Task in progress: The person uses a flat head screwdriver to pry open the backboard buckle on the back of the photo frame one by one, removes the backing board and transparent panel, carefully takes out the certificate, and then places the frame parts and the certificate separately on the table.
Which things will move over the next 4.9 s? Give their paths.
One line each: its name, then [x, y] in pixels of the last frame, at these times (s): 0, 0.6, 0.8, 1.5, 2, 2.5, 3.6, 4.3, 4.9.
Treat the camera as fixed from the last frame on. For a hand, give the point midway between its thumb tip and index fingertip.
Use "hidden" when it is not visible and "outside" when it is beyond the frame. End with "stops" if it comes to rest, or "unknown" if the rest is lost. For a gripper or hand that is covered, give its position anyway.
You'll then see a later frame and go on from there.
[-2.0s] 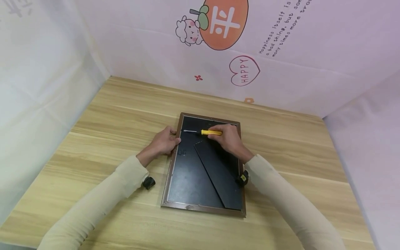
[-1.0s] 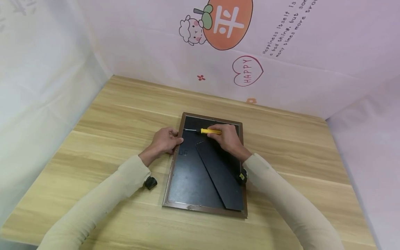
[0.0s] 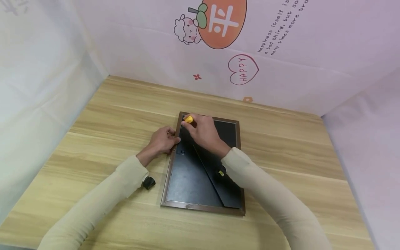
yellow-handled screwdriver: [188, 121] [192, 125] [197, 129] [203, 137] [224, 134] [253, 139] [284, 159] [294, 162] [303, 165]
right hand: [187, 122] [196, 125] [204, 130] [212, 138] [232, 139] [260, 145] [290, 165] [300, 169] [308, 171]

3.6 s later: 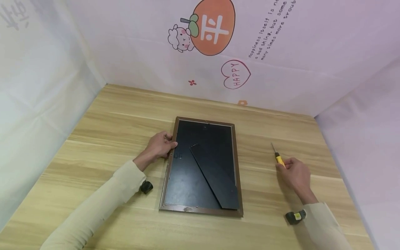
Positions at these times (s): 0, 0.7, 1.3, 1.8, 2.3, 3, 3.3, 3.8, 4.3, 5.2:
yellow-handled screwdriver: [279, 159] [289, 162] [298, 165] stops
left hand: [179, 142] [179, 141] [179, 141] [179, 141] [176, 131] [182, 118] [183, 120] [183, 121] [179, 124] [171, 130]
right hand: [285, 165] [294, 168] [303, 171] [302, 171] [300, 163] [242, 153] [241, 154] [241, 155] [241, 153] [237, 148]

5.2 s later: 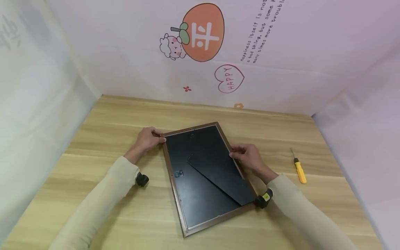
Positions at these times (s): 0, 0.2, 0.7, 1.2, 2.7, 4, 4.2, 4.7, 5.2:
left hand: [168, 137] [170, 134] [183, 131] [182, 130] [169, 144] [161, 160] [159, 161] [157, 165] [156, 166]
right hand: [234, 152] [234, 150] [242, 166] [246, 172] [245, 157] [239, 141] [242, 140] [246, 135] [251, 142]

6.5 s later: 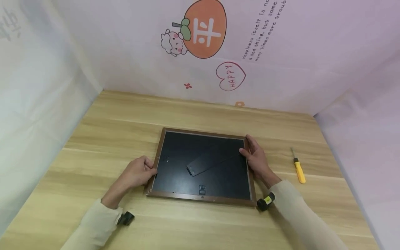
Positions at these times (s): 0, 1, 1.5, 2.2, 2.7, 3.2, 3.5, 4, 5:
left hand: [158, 170] [161, 160] stops
right hand: [248, 142] [248, 143] [237, 146] [201, 168] [201, 168] [201, 167] [201, 166] [201, 167] [197, 169]

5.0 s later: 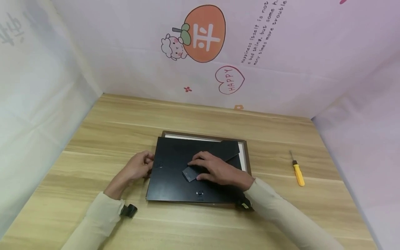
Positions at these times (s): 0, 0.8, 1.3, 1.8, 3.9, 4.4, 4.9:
black backing board with stand: [196, 169] [198, 169] [198, 169] [198, 169] hidden [269, 139] [274, 143]
left hand: [159, 162] [160, 161] [159, 161] [158, 161] [150, 167] [149, 169] [154, 168]
right hand: [197, 172] [241, 150] [244, 150] [245, 149] unknown

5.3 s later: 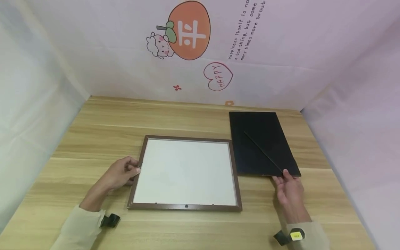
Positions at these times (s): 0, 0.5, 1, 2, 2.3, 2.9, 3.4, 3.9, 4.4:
right hand: [291, 165] [288, 173] [284, 177] [288, 179] [288, 177] [289, 173] [248, 166] [226, 177] [225, 180]

